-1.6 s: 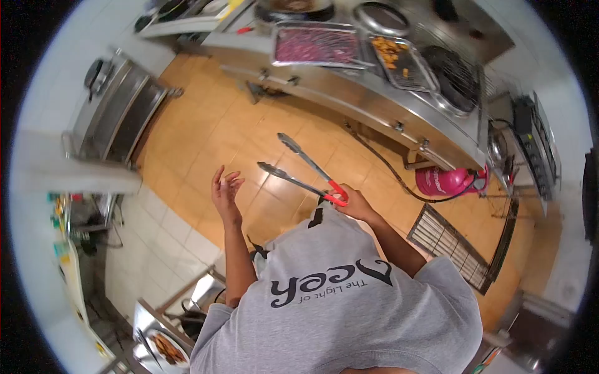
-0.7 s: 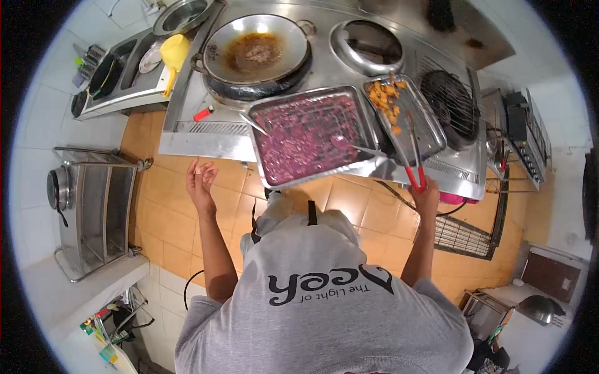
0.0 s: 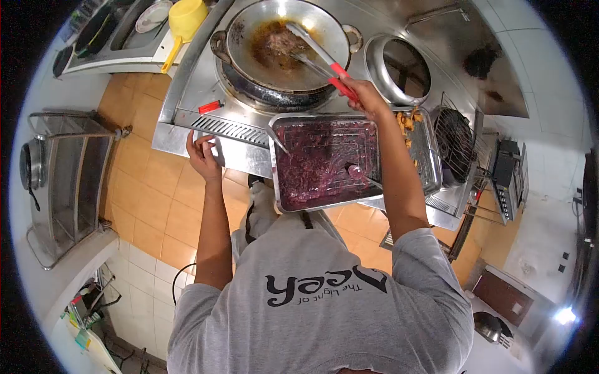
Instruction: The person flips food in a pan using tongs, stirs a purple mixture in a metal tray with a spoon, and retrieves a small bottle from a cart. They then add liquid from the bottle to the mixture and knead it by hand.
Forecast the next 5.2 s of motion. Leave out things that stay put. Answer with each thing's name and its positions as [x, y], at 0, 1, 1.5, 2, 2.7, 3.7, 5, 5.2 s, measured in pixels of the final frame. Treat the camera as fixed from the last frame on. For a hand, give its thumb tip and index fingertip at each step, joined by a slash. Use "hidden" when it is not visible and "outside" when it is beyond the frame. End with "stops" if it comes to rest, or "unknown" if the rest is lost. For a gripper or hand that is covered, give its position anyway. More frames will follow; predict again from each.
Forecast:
metal tongs with red handles: [324, 65] [307, 41] [332, 51] [329, 59] [391, 131] [419, 195] [415, 176] [422, 176]
brown fritter: [280, 44] [277, 37] [290, 35] [286, 52] stops
left hand: [204, 141]/[193, 130] [207, 142]/[193, 130] [202, 144]/[191, 131] [200, 141]/[191, 129] [191, 135]/[184, 128] [194, 133]/[189, 127] [266, 135]/[253, 126] [266, 125]/[257, 119]
right hand: [342, 75]/[339, 91] [322, 51]/[316, 65] [345, 55]/[343, 69] [350, 70]/[348, 85] [396, 154]/[401, 143] [416, 213]/[427, 206] [421, 201]/[435, 195] [423, 198]/[437, 192]

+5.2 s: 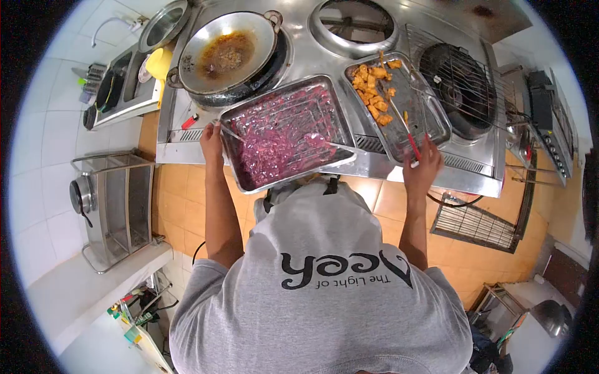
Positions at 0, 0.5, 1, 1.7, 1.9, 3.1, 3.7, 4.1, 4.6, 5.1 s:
metal spoon: [332, 144] [331, 147] [282, 156] [295, 124] [273, 141] [293, 148] [276, 152] [282, 144] [284, 156] [287, 128]
metal spoon: [232, 134] [238, 141] [216, 136] [214, 130] [215, 128] [221, 133] [221, 129] [223, 123] [221, 119] [234, 116]
left hand: [215, 123]/[213, 121] [228, 139]/[227, 134] [204, 134]/[206, 130] [203, 128]/[205, 123] [204, 124]/[206, 120] [207, 125]/[209, 123] [209, 119]/[210, 114] [213, 114]/[215, 110] [213, 109]/[214, 106] [224, 109]/[225, 105]
right hand: [405, 150]/[422, 136] [346, 156]/[350, 151] [286, 173]/[287, 167] [300, 135]/[301, 131] [286, 147]/[286, 142] [309, 161]/[310, 155] [287, 170]/[281, 160] [291, 164]/[285, 153] [299, 161]/[291, 151] [298, 142]/[293, 133]

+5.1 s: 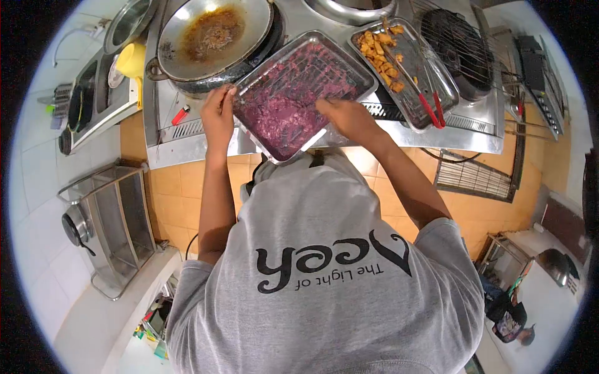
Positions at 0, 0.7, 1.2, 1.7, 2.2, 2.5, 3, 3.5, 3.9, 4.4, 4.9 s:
metal spoon: [304, 104] [300, 102] [320, 116] [303, 101] [327, 58] [318, 87] [317, 87] [313, 89] [307, 103] [316, 82] [327, 46]
metal spoon: [245, 98] [244, 90] [270, 102] [254, 98] [238, 101] [239, 94] [241, 89] [247, 88] [252, 83] [267, 84] [265, 91]
left hand: [231, 91]/[232, 87] [221, 87]/[222, 83] [255, 91]/[255, 94] [235, 84]/[235, 85] [221, 87]/[222, 85] [217, 84]/[218, 83] [218, 84]/[219, 82] [226, 81]/[227, 80] [226, 75]/[228, 73] [247, 74]/[250, 75] [238, 79]/[238, 83]
right hand: [325, 119]/[317, 109] [324, 113]/[318, 108] [338, 131]/[338, 127] [326, 118]/[326, 114] [342, 64]/[345, 60] [337, 97]/[335, 89] [335, 94]/[338, 90] [328, 98]/[331, 93] [322, 104]/[321, 103] [337, 89]/[336, 92] [342, 56]/[342, 54]

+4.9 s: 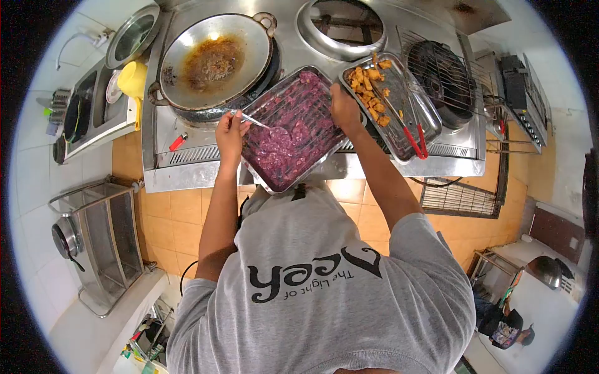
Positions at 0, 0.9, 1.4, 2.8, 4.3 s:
metal spoon: [321, 83] [328, 122] [296, 138] [309, 164] [264, 117]
metal spoon: [262, 126] [235, 120] [252, 123] [262, 136] [257, 155]
left hand: [238, 113]/[238, 117] [211, 115]/[213, 115] [230, 111]/[235, 109] [246, 127]/[248, 124] [242, 157]/[244, 152]
right hand: [334, 94]/[335, 91] [342, 134]/[344, 128] [315, 153]/[313, 144] [328, 168]/[327, 171] [280, 130]/[281, 124]

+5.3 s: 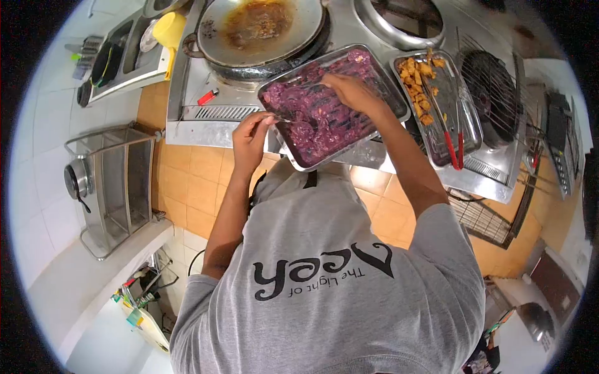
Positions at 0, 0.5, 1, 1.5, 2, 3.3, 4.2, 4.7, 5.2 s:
metal spoon: [311, 86] [370, 114] [362, 120] [358, 130] [338, 146] [409, 113] [398, 111] [357, 129] [337, 145]
metal spoon: [286, 122] [289, 104] [305, 96] [280, 104] [299, 114] [299, 114] [292, 119] [291, 118] [280, 108]
left hand: [267, 120]/[270, 116] [273, 100]/[277, 96] [292, 89]/[295, 84] [267, 97]/[269, 91] [280, 103]/[285, 100] [268, 93]/[272, 93] [266, 103]/[271, 101] [275, 109]/[278, 103] [266, 99]/[268, 95]
right hand: [335, 85]/[327, 81] [387, 127]/[382, 120] [381, 136]/[377, 124] [379, 144]/[374, 131] [356, 148]/[353, 146] [416, 129]/[415, 121] [401, 130]/[399, 117] [372, 144]/[367, 131] [356, 160]/[349, 148]

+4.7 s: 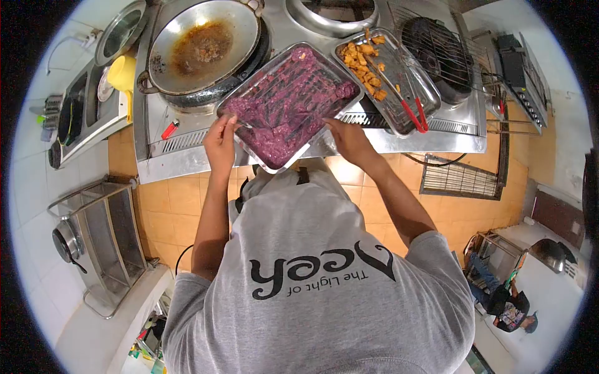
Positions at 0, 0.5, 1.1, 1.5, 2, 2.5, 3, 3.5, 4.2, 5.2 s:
metal spoon: [314, 120] [298, 139] [297, 145] [295, 149] [295, 127] [316, 102] [302, 113] [291, 139] [283, 127] [292, 130]
metal spoon: [249, 126] [237, 120] [245, 120] [252, 124] [253, 129] [246, 124] [248, 133] [225, 112] [238, 121] [252, 128]
left hand: [233, 121]/[234, 115] [223, 114]/[224, 111] [230, 112]/[230, 107] [234, 112]/[237, 109] [240, 117]/[242, 116] [220, 112]/[224, 112] [231, 121]/[236, 121] [206, 106]/[207, 103] [221, 111]/[221, 111] [232, 129]/[234, 125]
right hand: [331, 129]/[323, 119] [320, 147]/[310, 139] [319, 145]/[314, 143] [314, 147]/[311, 149] [321, 127]/[312, 131] [336, 120]/[328, 107] [326, 129]/[317, 115] [313, 141]/[306, 137] [311, 135]/[297, 125] [309, 128]/[306, 131]

